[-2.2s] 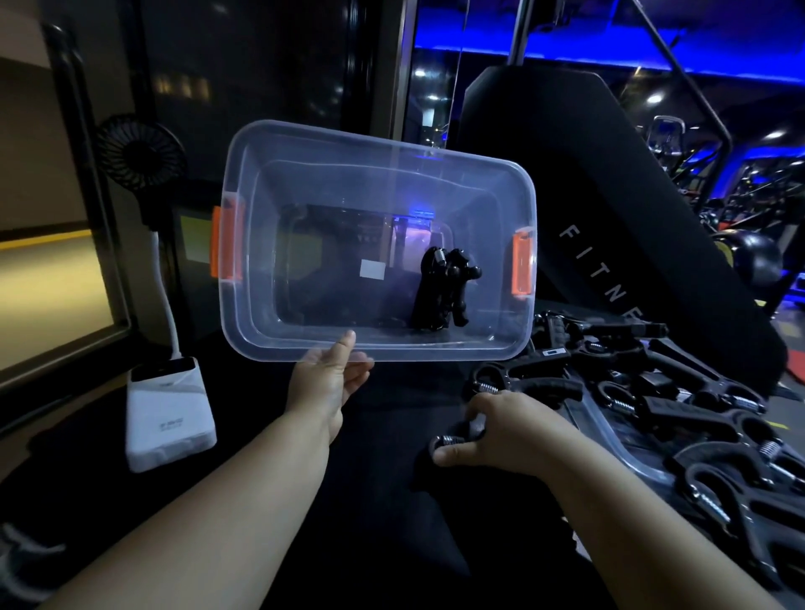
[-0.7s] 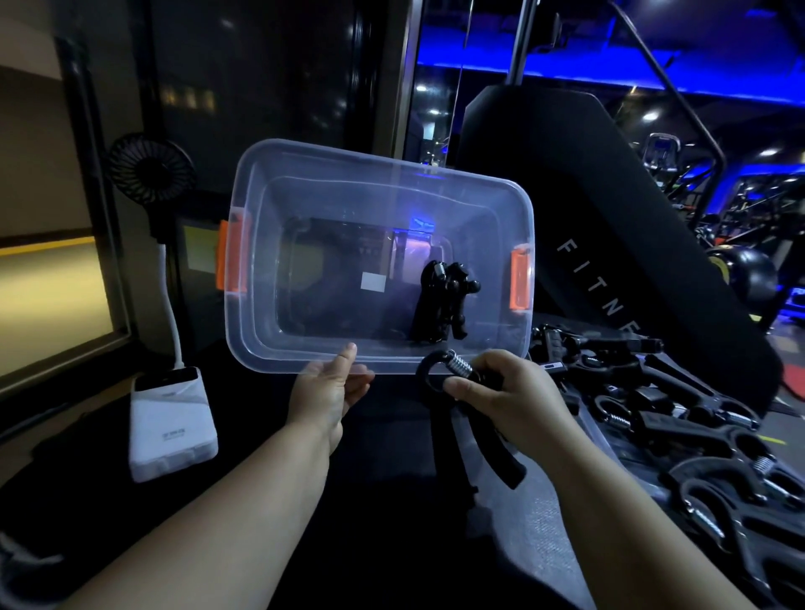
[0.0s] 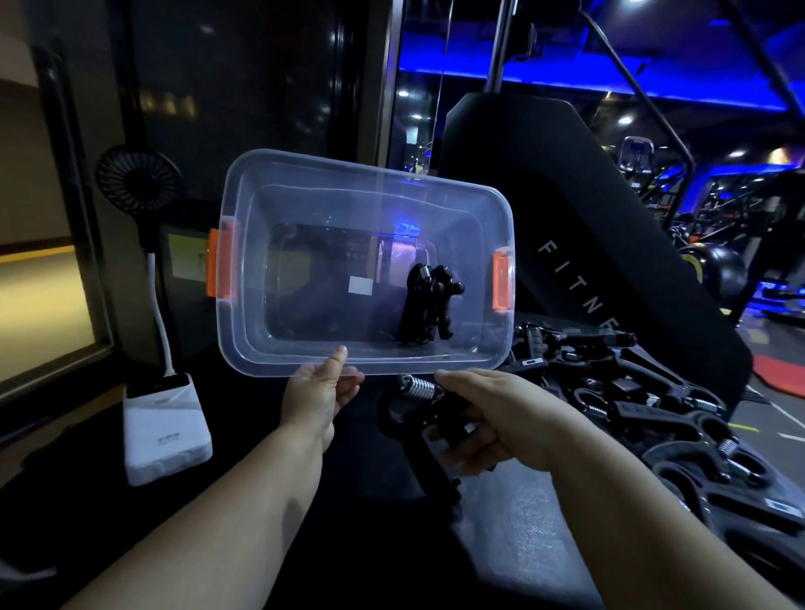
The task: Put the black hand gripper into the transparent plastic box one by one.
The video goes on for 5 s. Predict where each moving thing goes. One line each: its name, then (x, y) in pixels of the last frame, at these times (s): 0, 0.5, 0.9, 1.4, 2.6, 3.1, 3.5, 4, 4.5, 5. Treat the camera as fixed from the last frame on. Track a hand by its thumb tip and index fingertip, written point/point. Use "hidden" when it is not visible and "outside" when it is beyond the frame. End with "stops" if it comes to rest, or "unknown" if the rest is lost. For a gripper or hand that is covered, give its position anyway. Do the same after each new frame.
black hand gripper: (430, 428) (456, 394) (427, 322) (410, 311) stops
black hand gripper: (481, 402) (481, 402) (481, 402) (481, 402) (481, 402) (481, 402) (481, 402) (488, 396) (481, 407) (453, 422)
right hand: (432, 375)/(425, 401) (424, 361)/(429, 368) (409, 337)/(409, 318) (399, 338)/(398, 323) (402, 332)/(396, 314) (404, 305)/(401, 300) (470, 322)/(468, 321) (473, 389)/(486, 376) (462, 406)/(486, 397) (428, 437)/(452, 412)

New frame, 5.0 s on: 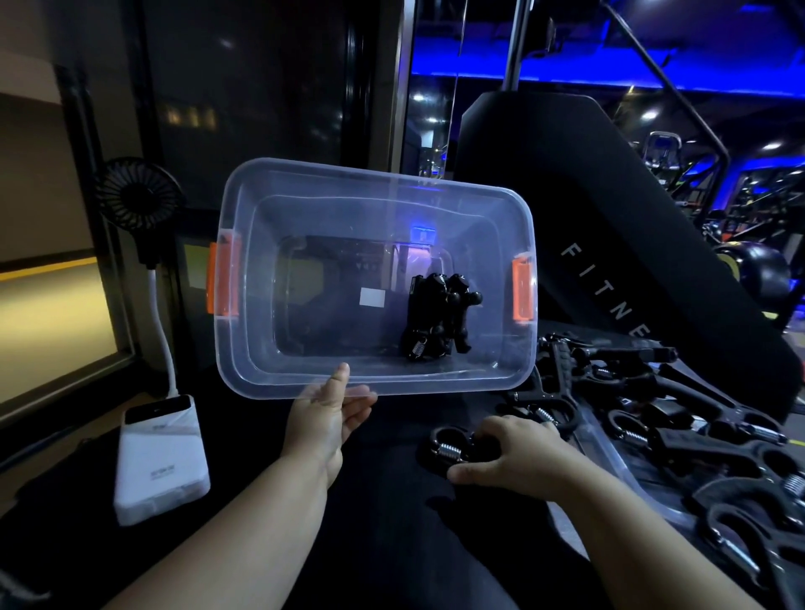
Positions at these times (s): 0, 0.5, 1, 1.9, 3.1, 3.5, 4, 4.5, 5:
black hand gripper: (473, 450) (458, 443) (475, 398) (473, 393) (411, 323) (411, 320) (395, 321) (398, 320) (404, 321)
right hand: (445, 471)/(472, 439) (437, 481)/(444, 442) (479, 384)/(468, 396) (466, 397)/(454, 353) (406, 322)/(403, 292) (409, 315)/(412, 287) (393, 335)/(387, 300) (383, 341)/(376, 317) (395, 334)/(393, 322)

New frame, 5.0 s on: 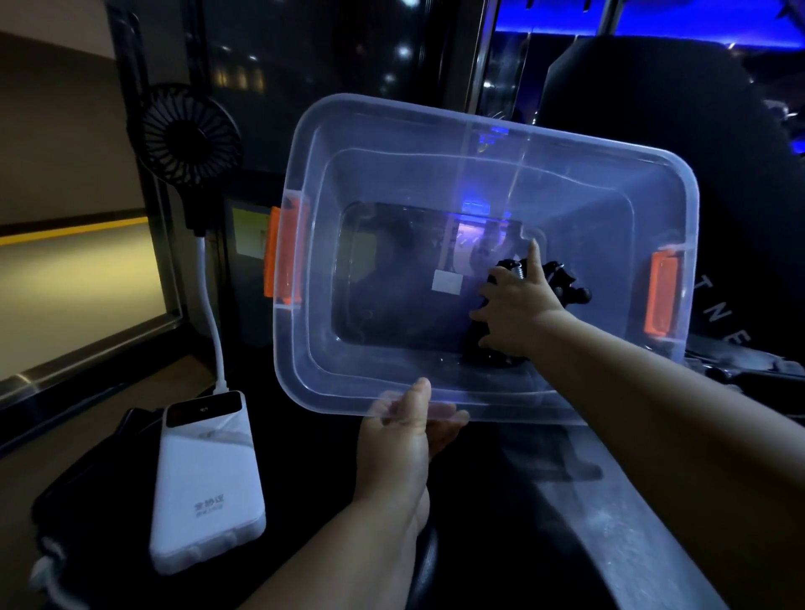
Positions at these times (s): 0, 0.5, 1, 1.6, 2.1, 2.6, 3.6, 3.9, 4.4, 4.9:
black hand gripper: hidden hidden hidden hidden (705, 409) (709, 407) (725, 424) (732, 434) (705, 450) (712, 446)
right hand: (475, 331)/(471, 314) (472, 337)/(476, 307) (478, 344)/(478, 290) (650, 390)/(649, 368) (645, 440)/(672, 414) (629, 434)/(685, 434) (700, 434)/(724, 440) (717, 451)/(708, 467) (696, 450)/(693, 471) (698, 468)/(746, 400)

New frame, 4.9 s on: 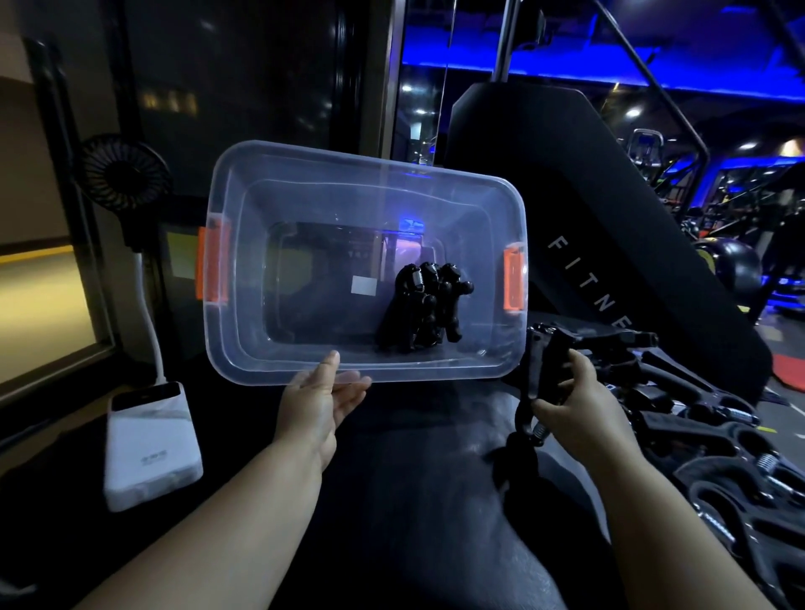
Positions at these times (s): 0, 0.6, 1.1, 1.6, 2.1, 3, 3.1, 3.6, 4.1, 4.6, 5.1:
black hand gripper: (543, 384) (494, 314) (409, 309) (388, 309) stops
right hand: (532, 399)/(562, 349) (490, 336)/(558, 261) (410, 331)/(433, 252) (394, 324)/(409, 263) (382, 317)/(409, 264) (367, 326)/(362, 290) (367, 330)/(364, 293) (369, 335)/(364, 300) (361, 333)/(359, 290) (423, 315)/(432, 301) (549, 370)/(560, 357)

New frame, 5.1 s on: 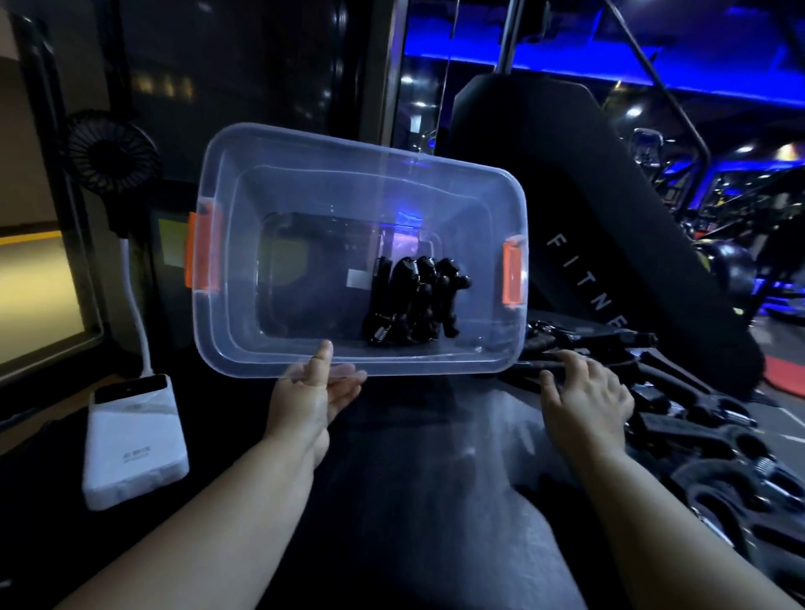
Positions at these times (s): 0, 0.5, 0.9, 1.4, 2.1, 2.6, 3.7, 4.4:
black hand gripper: hidden hidden hidden (555, 368) (537, 386) (529, 400) (480, 433) (483, 455)
right hand: (548, 369)/(559, 356) (541, 392)/(562, 366) (531, 378)/(546, 348) (523, 375)/(540, 353) (511, 392)/(539, 379) (514, 399)/(531, 398) (448, 433)/(486, 433) (498, 530)/(460, 425)

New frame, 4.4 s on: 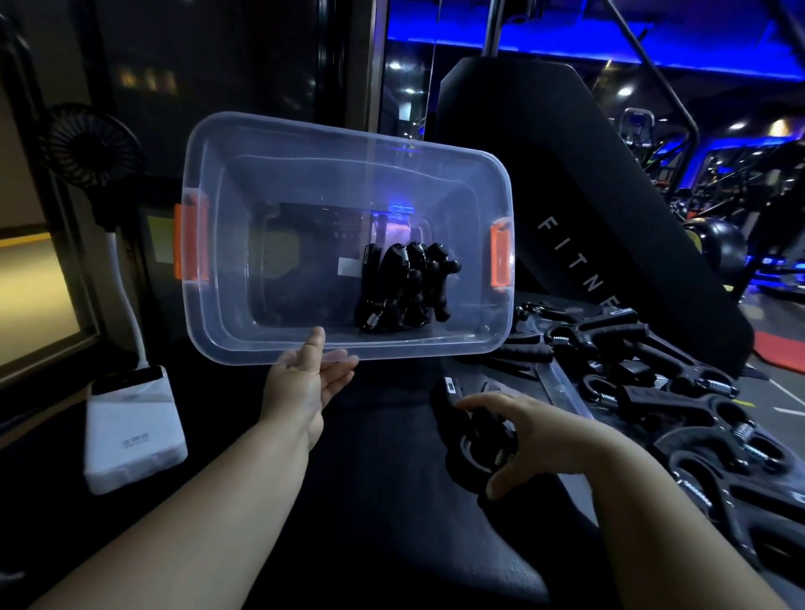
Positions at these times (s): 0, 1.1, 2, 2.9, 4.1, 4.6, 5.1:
black hand gripper: (473, 430) (454, 371) (427, 363) (364, 281) stops
right hand: (488, 499)/(451, 403) (456, 322)/(450, 333) (435, 357)/(418, 288) (371, 276)/(375, 226) (351, 285)/(358, 247) (350, 277)/(363, 236) (470, 279)/(494, 253)

